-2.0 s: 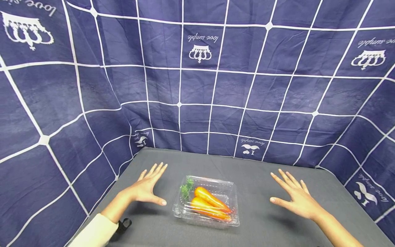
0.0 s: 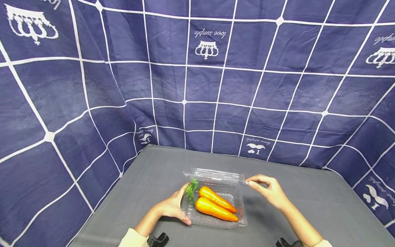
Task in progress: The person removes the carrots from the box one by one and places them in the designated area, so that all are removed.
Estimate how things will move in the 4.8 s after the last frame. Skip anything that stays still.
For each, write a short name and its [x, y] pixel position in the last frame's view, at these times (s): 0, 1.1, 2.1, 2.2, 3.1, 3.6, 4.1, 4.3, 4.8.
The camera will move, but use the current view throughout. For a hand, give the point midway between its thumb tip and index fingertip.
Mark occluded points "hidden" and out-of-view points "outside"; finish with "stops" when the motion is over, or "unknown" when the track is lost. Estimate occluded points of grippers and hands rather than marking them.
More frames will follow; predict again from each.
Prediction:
clear plastic clamshell box: [215, 197] [214, 187] [214, 192] stops
right hand: [247, 185] [241, 168] [238, 178] [238, 178] [214, 184] [206, 195] [205, 198] [205, 196] [208, 190]

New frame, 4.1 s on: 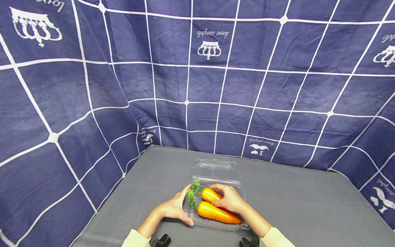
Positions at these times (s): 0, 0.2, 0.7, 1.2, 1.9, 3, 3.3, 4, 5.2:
orange carrot with green top: [219, 200] [219, 198] [219, 196] [229, 189] [252, 187] [264, 200] stops
right hand: [208, 199] [208, 197] [210, 191] [224, 180] [250, 177] [264, 192] [263, 194] [265, 194] [223, 189]

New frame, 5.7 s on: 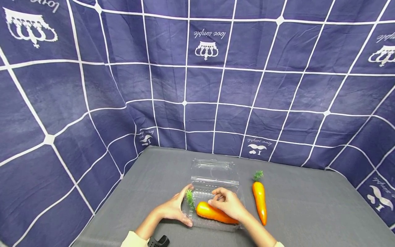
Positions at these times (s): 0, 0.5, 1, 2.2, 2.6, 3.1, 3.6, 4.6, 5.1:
orange carrot with green top: [216, 213] [216, 213] [216, 215] [225, 193] [237, 190] [249, 192] [262, 195] [287, 201] [294, 204]
right hand: [208, 201] [204, 211] [204, 216] [221, 184] [236, 180] [248, 182] [263, 185] [288, 193] [295, 197]

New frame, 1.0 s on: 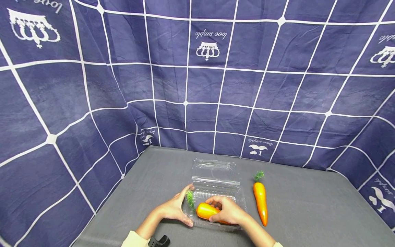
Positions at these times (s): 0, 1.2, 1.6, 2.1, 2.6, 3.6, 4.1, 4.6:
orange carrot with green top: [217, 215] [225, 194] [238, 190] [250, 193] [263, 195] [288, 202] [295, 204] [297, 205]
right hand: [205, 216] [222, 184] [236, 180] [249, 182] [264, 186] [289, 194] [296, 198] [299, 198]

